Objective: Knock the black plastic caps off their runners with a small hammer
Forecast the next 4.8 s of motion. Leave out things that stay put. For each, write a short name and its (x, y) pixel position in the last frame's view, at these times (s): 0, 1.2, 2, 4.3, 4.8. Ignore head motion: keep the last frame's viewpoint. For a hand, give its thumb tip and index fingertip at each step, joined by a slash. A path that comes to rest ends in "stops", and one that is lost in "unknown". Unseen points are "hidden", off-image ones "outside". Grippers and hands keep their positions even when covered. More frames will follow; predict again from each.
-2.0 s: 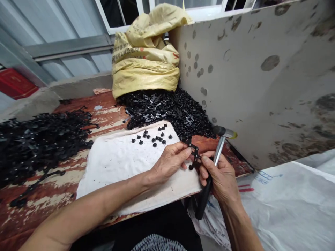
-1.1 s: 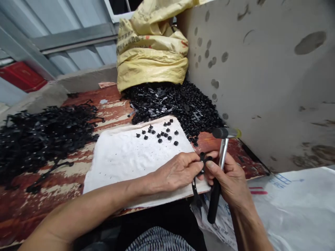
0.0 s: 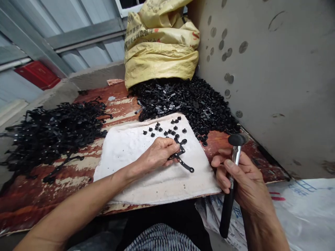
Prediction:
small hammer with yellow and black tips: (232, 178) (232, 177) (231, 213) hidden hidden
right hand: (226, 159)/(220, 153) (225, 158)/(222, 154) (227, 205)/(213, 199) unknown

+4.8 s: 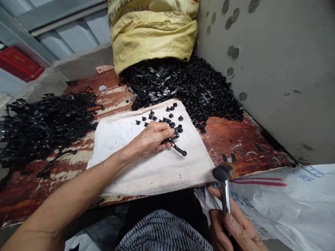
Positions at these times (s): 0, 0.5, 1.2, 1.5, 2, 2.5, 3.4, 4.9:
small hammer with yellow and black tips: hidden hidden (242, 137) (211, 135) (217, 127) (201, 133) (215, 147) (195, 151)
black plastic runner with caps: (173, 142) (170, 141) (171, 141) (171, 140) (171, 138) (171, 139) (165, 148) (149, 132)
left hand: (174, 131)/(172, 140) (172, 130)/(168, 137) (172, 132)/(168, 139) (172, 133)/(167, 138) (172, 131)/(165, 136) (172, 132)/(168, 137) (174, 139)/(164, 147) (151, 128)/(148, 130)

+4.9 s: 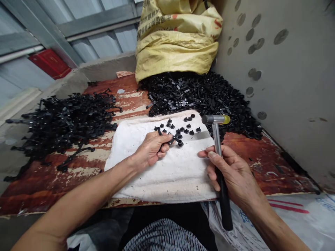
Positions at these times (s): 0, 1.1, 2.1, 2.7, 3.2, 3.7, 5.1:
small hammer with yellow and black tips: (219, 164) (219, 165) (215, 140) (207, 146) (211, 145) hidden (239, 167)
black plastic runner with caps: (170, 139) (170, 137) (170, 138) (170, 138) (171, 138) (188, 151) (191, 147)
left hand: (172, 136)/(170, 138) (173, 134)/(170, 134) (173, 134)/(170, 134) (173, 135)/(169, 134) (175, 135)/(171, 135) (188, 140)/(181, 145) (192, 134)/(187, 143)
right hand: (207, 149)/(208, 152) (207, 150)/(206, 152) (217, 153)/(205, 125) (218, 155)/(202, 130) (215, 156)/(201, 133) unknown

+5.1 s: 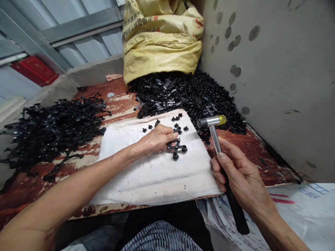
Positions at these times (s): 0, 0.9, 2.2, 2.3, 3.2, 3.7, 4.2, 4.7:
small hammer with yellow and black tips: (222, 164) (222, 164) (213, 140) (202, 140) (199, 141) (222, 154) (224, 154) (229, 155)
black plastic runner with caps: (176, 147) (175, 145) (173, 145) (173, 145) (173, 146) (189, 151) (182, 140) (182, 137)
left hand: (178, 134)/(172, 143) (178, 134)/(171, 142) (177, 134)/(171, 142) (177, 135)/(170, 142) (177, 137)/(171, 143) (180, 141)/(173, 146) (183, 138)/(179, 147) (183, 132)/(179, 141)
right hand: (217, 152)/(213, 138) (216, 153)/(212, 138) (208, 145)/(199, 122) (206, 147)/(193, 125) (205, 149)/(191, 129) (203, 143)/(209, 146) (209, 142)/(211, 146) (212, 138)/(217, 141)

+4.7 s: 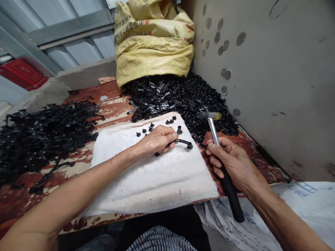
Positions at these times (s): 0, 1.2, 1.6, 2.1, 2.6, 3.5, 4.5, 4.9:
small hammer with yellow and black tips: (221, 159) (218, 159) (218, 137) (208, 136) (205, 139) (207, 139) (224, 147) (222, 147)
right hand: (205, 142)/(209, 145) (207, 142)/(204, 146) (212, 139)/(201, 120) (211, 143)/(195, 124) (210, 143)/(195, 125) (212, 143)/(195, 125) (217, 141)/(220, 136) (217, 142)/(220, 134)

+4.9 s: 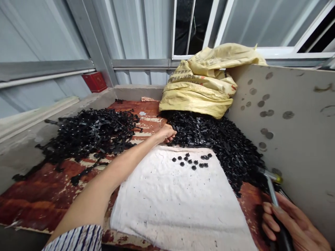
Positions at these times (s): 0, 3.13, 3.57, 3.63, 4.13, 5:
small hammer with yellow and black tips: (277, 209) hidden (270, 210) (263, 212) (199, 175) (216, 193)
left hand: (178, 133)/(175, 134) (173, 161)/(166, 168) (172, 160)/(165, 164) stops

